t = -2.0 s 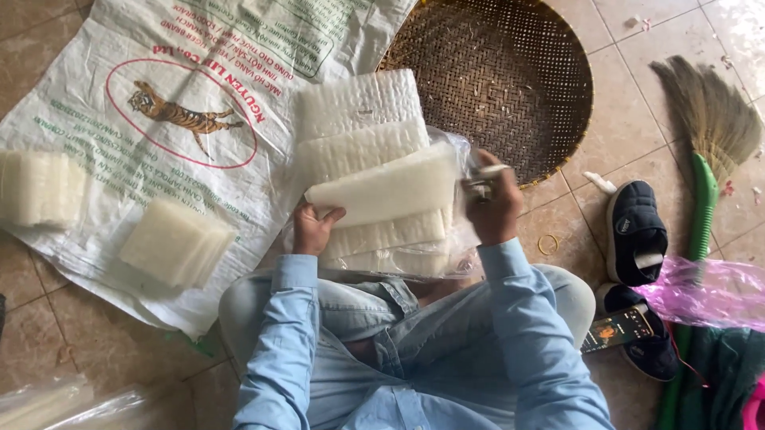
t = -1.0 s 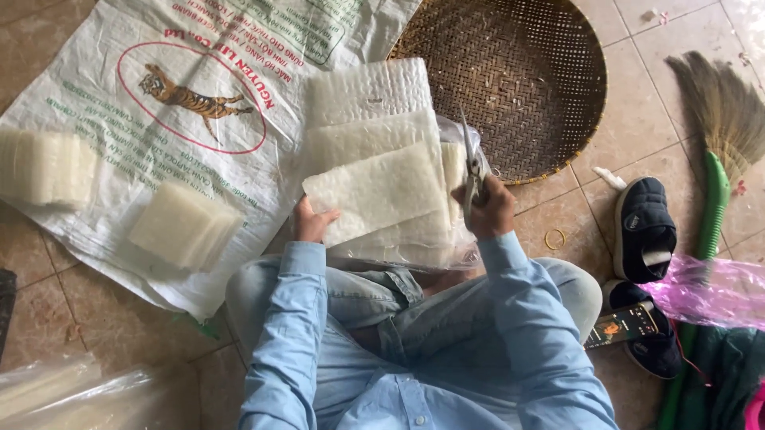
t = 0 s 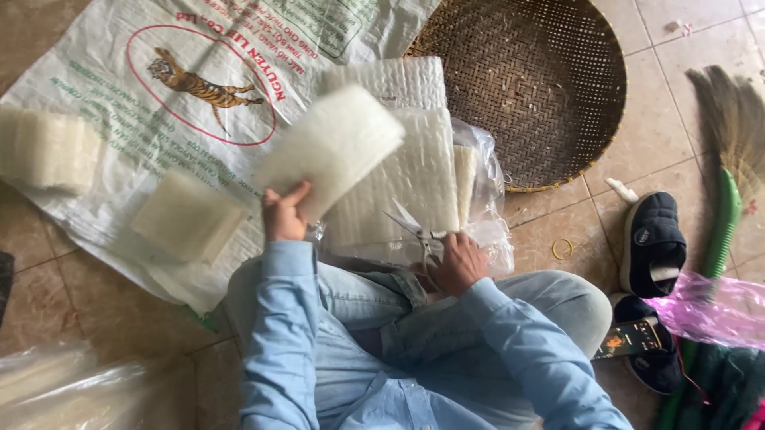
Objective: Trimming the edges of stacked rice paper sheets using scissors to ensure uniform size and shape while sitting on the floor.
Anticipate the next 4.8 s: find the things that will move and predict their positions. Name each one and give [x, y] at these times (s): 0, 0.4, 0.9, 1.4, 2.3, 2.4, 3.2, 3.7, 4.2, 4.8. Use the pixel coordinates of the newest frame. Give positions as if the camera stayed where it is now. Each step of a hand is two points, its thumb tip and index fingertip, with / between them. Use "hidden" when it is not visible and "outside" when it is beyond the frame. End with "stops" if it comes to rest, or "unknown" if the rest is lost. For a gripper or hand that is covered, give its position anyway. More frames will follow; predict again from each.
metal scissors: [426, 241] [422, 230] [422, 230] [422, 230] [422, 230] [422, 230] [422, 230] [422, 230] [431, 227] [484, 267]
thin stack of rice paper sheets: [331, 149] [324, 104] [376, 192] [372, 191] [372, 185] [368, 176] [390, 169] [379, 175] [370, 163] [388, 188]
single rice paper sheet: [385, 84] [385, 84] [368, 75] [355, 22] [361, 169] [358, 160] hidden hidden hidden hidden
left hand: [307, 180]/[286, 178] [283, 172]/[266, 169] [343, 203]/[329, 193] [330, 209]/[324, 193] [335, 199]/[319, 190] [331, 198]/[317, 187] [346, 188]/[335, 182] [341, 193]/[329, 181] [343, 183]/[321, 177] [346, 202]/[336, 180]
right hand: [418, 266]/[445, 246] [452, 125]/[471, 128] [412, 90]/[425, 48] [422, 37]/[422, 31] [399, 161]/[401, 137] [400, 157]/[408, 109] [430, 166]/[449, 145] [444, 209]/[448, 195] [441, 241]/[445, 226] [454, 273]/[471, 258]

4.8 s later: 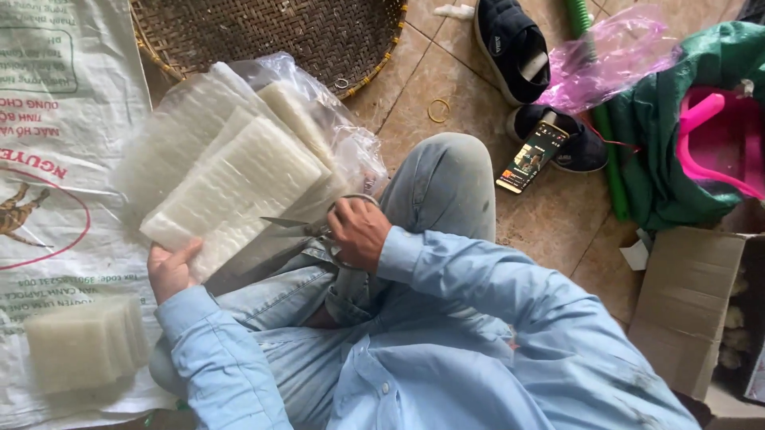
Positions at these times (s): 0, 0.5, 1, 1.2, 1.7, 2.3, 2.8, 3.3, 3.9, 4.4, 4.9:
metal scissors: [319, 228] [298, 106] [289, 108] [289, 109] [266, 110] [254, 110] [295, 252] [259, 237] [257, 239] [248, 235] [237, 235]
thin stack of rice paper sheets: [234, 197] [225, 178] [221, 191] [218, 174] [212, 180] [218, 189] [227, 186] [222, 189] stops
left hand: [200, 239]/[174, 225] [196, 236]/[175, 225] [200, 232]/[179, 228] [217, 229]/[191, 219] [196, 225]/[169, 222] [202, 234]/[179, 229] [203, 232]/[182, 226] [201, 232]/[178, 228] [200, 237]/[177, 233] [207, 241]/[185, 235] [205, 239]/[186, 234]
right hand: [330, 237]/[333, 216] [280, 157]/[307, 124] [275, 144]/[299, 116] [294, 144]/[286, 109] [266, 145]/[289, 121] [268, 134]/[294, 122] [321, 245]/[330, 275] [277, 237]/[295, 258] [276, 247]/[300, 263] [269, 236]/[288, 257] [264, 244]/[288, 261]

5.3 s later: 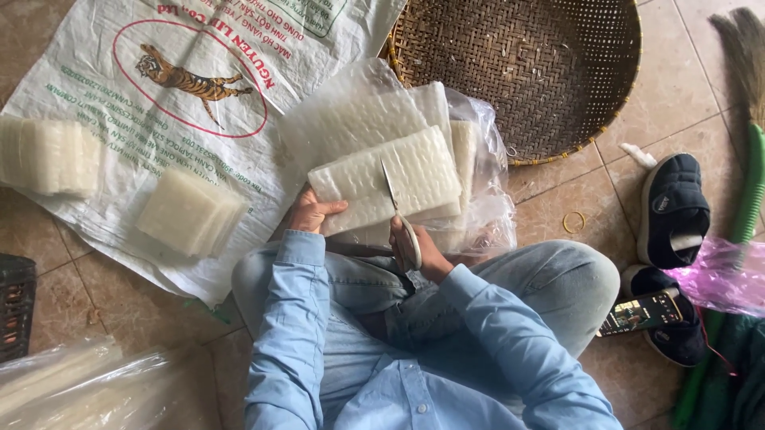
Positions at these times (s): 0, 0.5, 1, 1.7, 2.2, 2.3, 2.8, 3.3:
metal scissors: [398, 215] [392, 209] [389, 196] [445, 193] [436, 165] [438, 164] [440, 161] [481, 169]
thin stack of rice paper sheets: [385, 180] [379, 179] [379, 183] [379, 180] [409, 165] [408, 166] [415, 167] [198, 174]
left hand: [352, 203]/[339, 188] [345, 202]/[332, 188] [340, 203]/[326, 183] [370, 196]/[345, 190] [407, 187]/[374, 171] [409, 183]/[372, 167] [410, 174]/[391, 173] [187, 188]/[167, 197]
right hand: [397, 215]/[390, 245] [389, 212]/[390, 244] [389, 193]/[392, 237] [424, 189]/[429, 191] [443, 188]/[451, 179] [443, 188]/[452, 180] [447, 188]/[453, 182] [462, 179]/[481, 184]

